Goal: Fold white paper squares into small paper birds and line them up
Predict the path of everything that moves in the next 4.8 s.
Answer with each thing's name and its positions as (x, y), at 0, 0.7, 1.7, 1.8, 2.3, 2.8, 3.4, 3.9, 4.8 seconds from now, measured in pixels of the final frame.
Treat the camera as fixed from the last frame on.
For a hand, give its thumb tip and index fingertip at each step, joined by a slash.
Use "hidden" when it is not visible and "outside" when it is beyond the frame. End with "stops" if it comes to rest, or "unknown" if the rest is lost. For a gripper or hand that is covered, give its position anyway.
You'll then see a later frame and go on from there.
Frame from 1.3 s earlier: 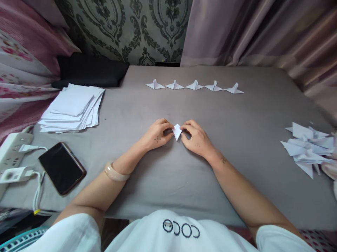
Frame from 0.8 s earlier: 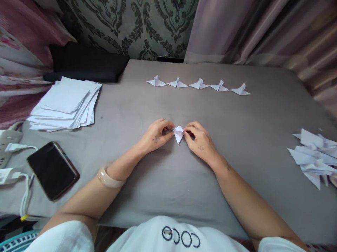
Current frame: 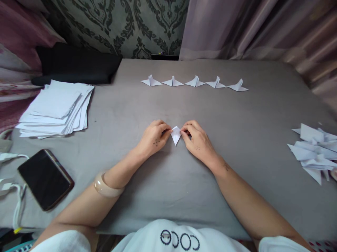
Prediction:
white folded paper bird: (176, 134) (176, 132) (176, 131) (175, 132) (176, 132) (179, 126) (177, 130) (185, 128) (180, 136)
left hand: (171, 130)/(172, 132) (171, 130)/(170, 132) (168, 139)/(172, 137) (167, 139)/(171, 138) (173, 130)/(172, 129) (176, 124)/(171, 124) (179, 133)/(175, 122) (178, 130)/(174, 128) (177, 141)/(177, 135)
right hand: (183, 132)/(181, 134) (181, 130)/(182, 133) (186, 137)/(176, 133) (185, 137)/(176, 133) (186, 137)/(176, 133) (184, 127)/(187, 120) (180, 133)/(175, 132) (182, 131)/(181, 128) (188, 142)/(182, 135)

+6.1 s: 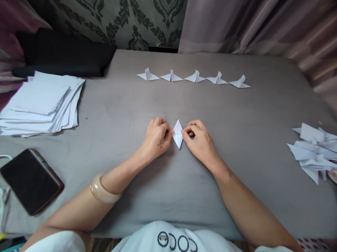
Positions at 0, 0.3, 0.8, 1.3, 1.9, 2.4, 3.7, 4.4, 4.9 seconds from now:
white folded paper bird: (178, 134) (178, 133) (179, 134) (177, 134) (178, 134) (178, 135) (181, 120) (182, 127) (178, 127)
left hand: (172, 131)/(171, 135) (173, 132)/(171, 134) (174, 134)/(176, 134) (167, 141)/(170, 141) (170, 141)/(178, 133) (167, 138)/(178, 133) (176, 123)/(173, 117) (182, 128)/(179, 126) (180, 130)/(176, 129)
right hand: (183, 132)/(184, 135) (183, 131)/(184, 135) (183, 131)/(182, 131) (185, 138)/(178, 135) (187, 137)/(180, 137) (191, 133)/(185, 132) (185, 123)/(182, 123) (186, 127)/(182, 127) (180, 128)/(179, 128)

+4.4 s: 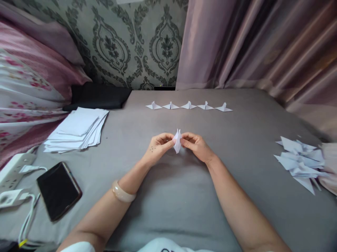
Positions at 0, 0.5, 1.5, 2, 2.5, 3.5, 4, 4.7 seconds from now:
right hand: (180, 141)/(178, 142) (176, 142)/(176, 142) (174, 141)/(173, 139) (175, 140)/(175, 140) (174, 139)/(174, 142) (173, 142)/(176, 143) (176, 140)/(176, 141) (176, 140)/(179, 133)

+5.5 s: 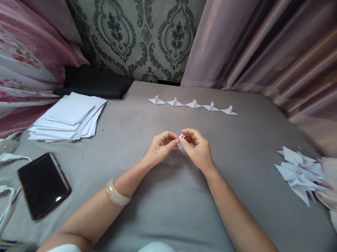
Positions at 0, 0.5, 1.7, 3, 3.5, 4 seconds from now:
white folded paper bird: (181, 141) (181, 140) (175, 142) (176, 146) stops
left hand: (183, 140)/(179, 141) (182, 141)/(178, 141) (177, 136)/(174, 137) (169, 150)/(174, 147) (172, 145)/(171, 147) (172, 144)/(171, 147)
right hand: (181, 139)/(182, 133) (180, 140)/(184, 130) (178, 139)/(180, 137) (182, 151)/(177, 148) (181, 146)/(180, 149) (180, 145)/(180, 148)

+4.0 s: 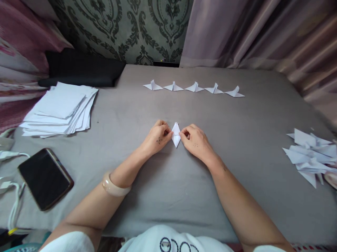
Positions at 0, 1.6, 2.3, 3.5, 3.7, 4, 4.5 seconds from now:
left hand: (172, 133)/(171, 136) (169, 144)/(176, 139) (164, 139)/(171, 139) (179, 142)/(176, 138) (179, 141)/(176, 139) (177, 134)/(177, 136) (177, 129)/(178, 134)
right hand: (181, 133)/(181, 137) (183, 135)/(177, 133) (181, 138)/(173, 137) (187, 137)/(179, 135) (185, 138)/(177, 137) (185, 135)/(179, 130) (181, 133)/(181, 132)

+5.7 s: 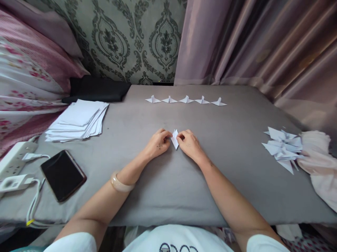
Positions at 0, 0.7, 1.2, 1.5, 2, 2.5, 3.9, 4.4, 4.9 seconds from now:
left hand: (166, 142)/(173, 138) (170, 140)/(173, 141) (171, 137)/(171, 140) (172, 137)/(171, 140) (172, 138)/(170, 140) (172, 142)/(177, 141) (174, 141)/(174, 139) stops
right hand: (179, 137)/(177, 138) (180, 142)/(177, 140) (180, 138)/(178, 139) (180, 138)/(179, 140) (179, 138)/(180, 139) (181, 140)/(176, 140) (182, 145)/(180, 147) (180, 141)/(177, 141) (179, 140)/(178, 141)

